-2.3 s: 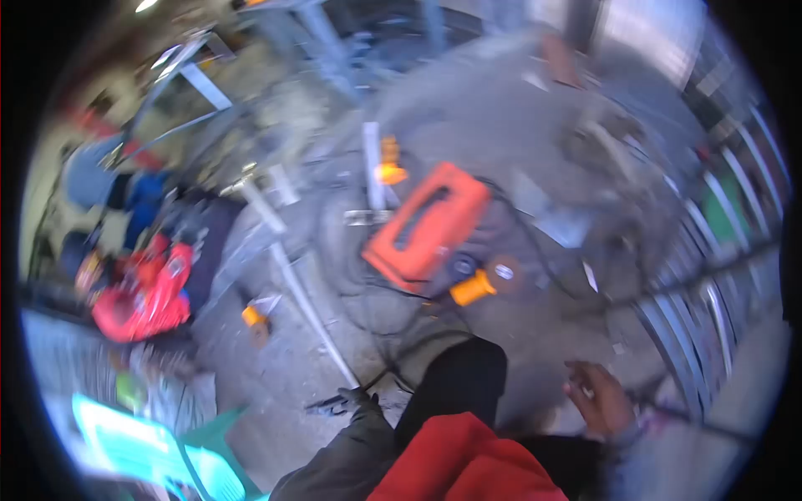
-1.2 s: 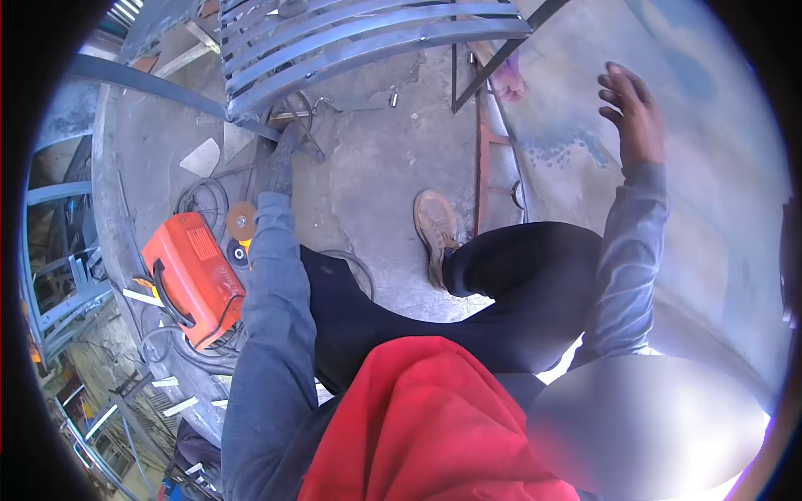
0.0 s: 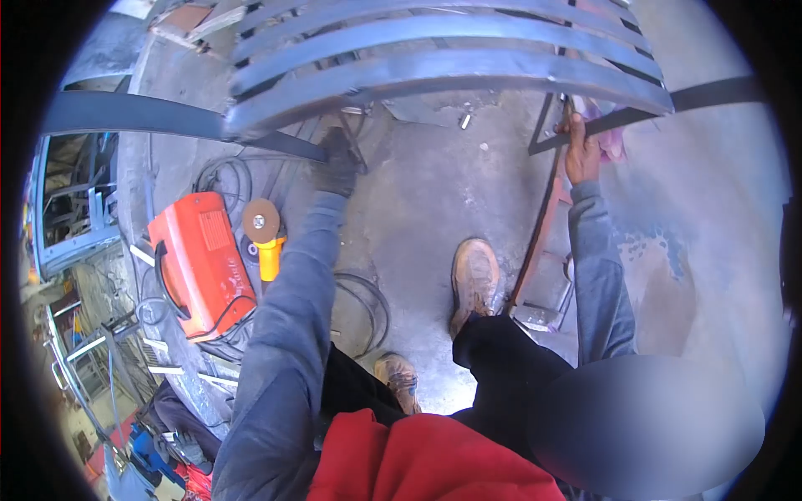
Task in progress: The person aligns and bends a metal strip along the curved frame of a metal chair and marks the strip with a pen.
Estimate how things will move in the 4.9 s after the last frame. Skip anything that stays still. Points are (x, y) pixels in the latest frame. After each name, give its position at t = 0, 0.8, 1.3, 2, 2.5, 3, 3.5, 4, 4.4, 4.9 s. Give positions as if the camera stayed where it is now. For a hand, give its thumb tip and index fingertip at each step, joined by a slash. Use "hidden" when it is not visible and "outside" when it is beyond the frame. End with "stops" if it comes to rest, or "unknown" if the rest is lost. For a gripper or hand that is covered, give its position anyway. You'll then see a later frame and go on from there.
slatted metal chair: (445, 56) (430, 52) (436, 65) (422, 71) (402, 66) (415, 52) (390, 9) (300, 20) (377, 9) outside
left hand: (338, 132)/(348, 144) (331, 125)/(353, 121) (329, 122)/(338, 135) (327, 133)/(331, 148) (318, 122)/(331, 140) (306, 131)/(322, 138) unknown
right hand: (576, 118)/(561, 125) (577, 116)/(563, 129) (578, 116)/(565, 128) (569, 120)/(557, 130) (568, 115)/(555, 128) (567, 116)/(554, 128) (560, 152)/(564, 138) (660, 264)/(654, 235) (564, 305)/(572, 266) (569, 286)/(578, 255)

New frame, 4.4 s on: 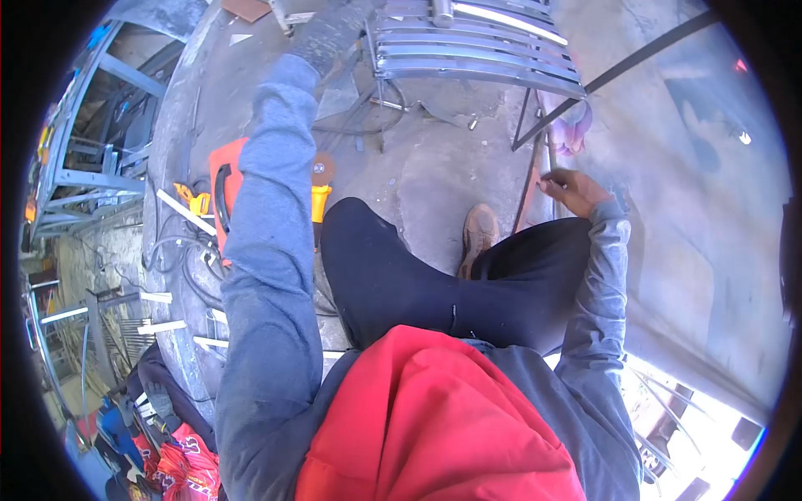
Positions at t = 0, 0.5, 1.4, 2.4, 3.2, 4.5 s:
slatted metal chair: (476, 44) (479, 40) (479, 40) (479, 40) (516, 36) (525, 54)
left hand: (364, 31)/outside (428, 240)/(426, 233) (429, 235)/(424, 228) (483, 142)/(477, 137) (614, 78)/(602, 62) (608, 89)/(623, 60)
right hand: (549, 174)/(549, 168) (549, 166)/(551, 166) (528, 196)/(528, 193) (558, 219)/(551, 205) (517, 147)/(524, 151) (560, 239)/(553, 238)

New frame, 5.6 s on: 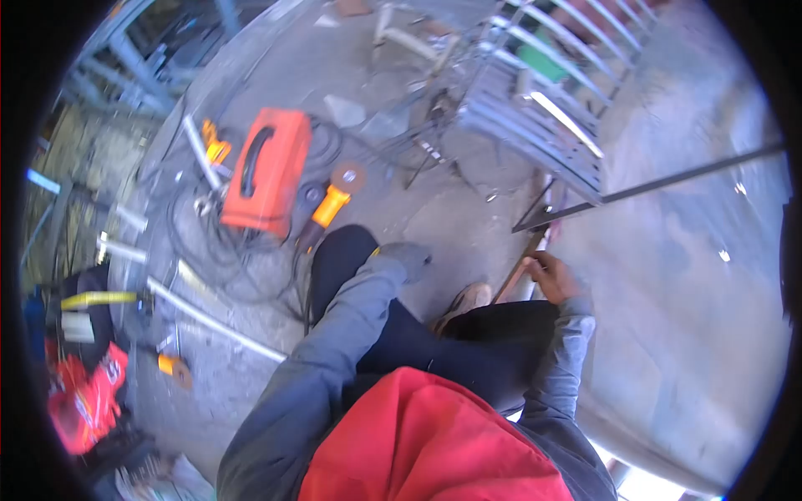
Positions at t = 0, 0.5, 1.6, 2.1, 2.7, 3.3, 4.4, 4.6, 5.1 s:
short flat metal strip: (490, 129) (490, 129) (490, 129) (490, 129) (479, 222) (492, 214) (478, 196) stops
left hand: (433, 267)/(426, 260) (426, 271)/(420, 261) (366, 272)/(353, 257) (353, 313)/(347, 316) (423, 239)/(416, 236) (364, 235)/(369, 244) (356, 254)/(358, 266) (355, 255)/(357, 266) (350, 268)/(350, 269)
right hand: (529, 263)/(530, 259) (510, 252)/(509, 244) (499, 193)/(499, 194) (490, 150)/(503, 150) (478, 250)/(479, 253) (440, 210)/(438, 218) (436, 193)/(436, 191) (436, 193)/(436, 191) (436, 202)/(438, 210)

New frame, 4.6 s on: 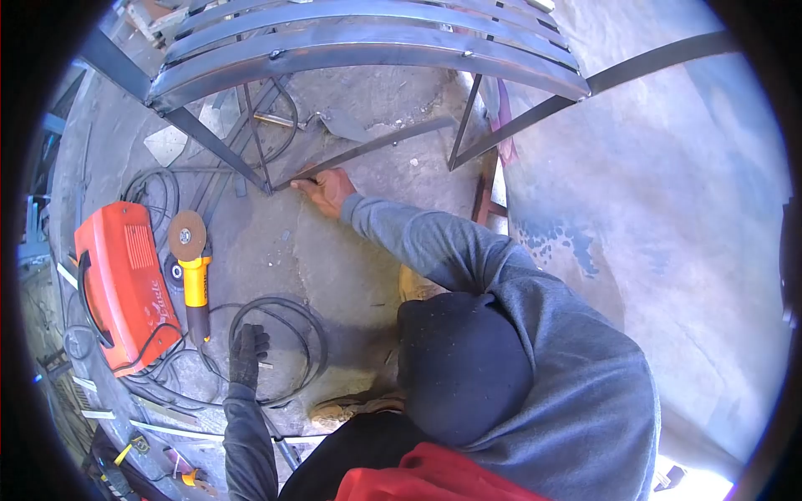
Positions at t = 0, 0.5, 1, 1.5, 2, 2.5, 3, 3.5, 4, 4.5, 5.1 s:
short flat metal strip: (366, 148) (346, 162) (288, 293) (278, 286) (298, 285) (330, 199) (349, 198) (344, 134) (342, 93) (342, 107) (342, 107)
left hand: (246, 326)/(261, 330) (253, 339)/(258, 334) (260, 323)/(261, 320) (270, 323)/(273, 324) (270, 321)/(274, 323) (275, 332)/(270, 324) (267, 325)/(269, 327) (236, 318)/(234, 312) (264, 328)/(243, 299) (268, 322)/(241, 300) (204, 294)/(174, 281)
right hand: (297, 187)/(300, 181) (312, 192)/(322, 199) (346, 321)/(347, 310) (324, 284)/(312, 280) (327, 273)/(316, 276) (365, 190)/(359, 176) (371, 209)/(381, 173) (395, 56)/(403, 42) (326, 95)/(329, 88) (297, 90)/(306, 83) (369, 223)/(372, 221)

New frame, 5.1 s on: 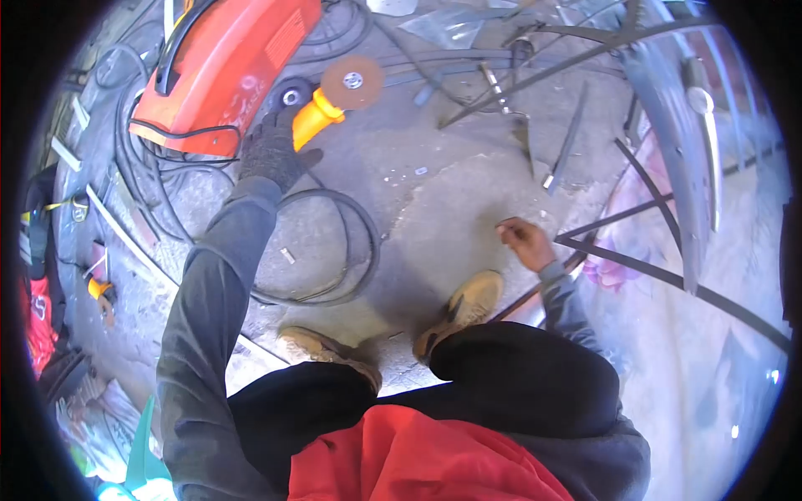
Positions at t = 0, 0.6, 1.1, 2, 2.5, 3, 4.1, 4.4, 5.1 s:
orange angle grinder: (313, 119) (269, 278) (145, 295) (152, 296) stops
long flat metal strip: (445, 71) (445, 71) (445, 71) (445, 71) (445, 71) (451, 81) (400, 123) (350, 153) (261, 242)
left hand: (315, 145)/(300, 103) (278, 304)/(256, 266) (157, 280)/(160, 289) (163, 280)/(146, 297) (382, 103)/(377, 75) (378, 111)/(377, 102) (280, 212)/(263, 205) (196, 296)/(183, 291) unknown
right hand: (501, 231)/(499, 230) (460, 273)/(459, 270) (472, 257)/(472, 255) (480, 239)/(477, 240) (456, 271)/(453, 269) (457, 266)/(455, 265) (457, 262)/(453, 262) (456, 255)/(452, 257) (319, 216)/(313, 203)

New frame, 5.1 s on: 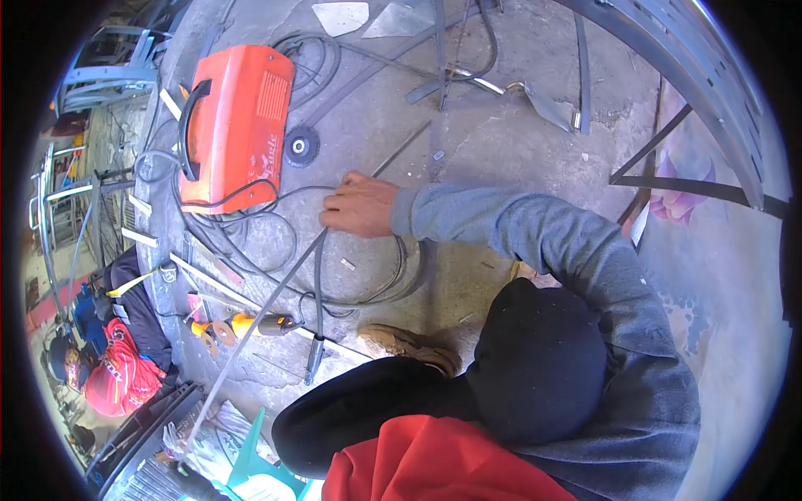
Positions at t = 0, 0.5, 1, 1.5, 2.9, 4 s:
long flat metal strip: (301, 261) (411, 284) (534, 264) (660, 158) (664, 127) (708, 175)
left hand: (178, 464)/(169, 461) (136, 409)/(128, 406) (305, 259)/(289, 243) (541, 149)/(526, 136) (563, 130)/(555, 118) (522, 111)/(536, 115)
right hand: (341, 228)/(334, 218) (426, 332)/(438, 288) unknown

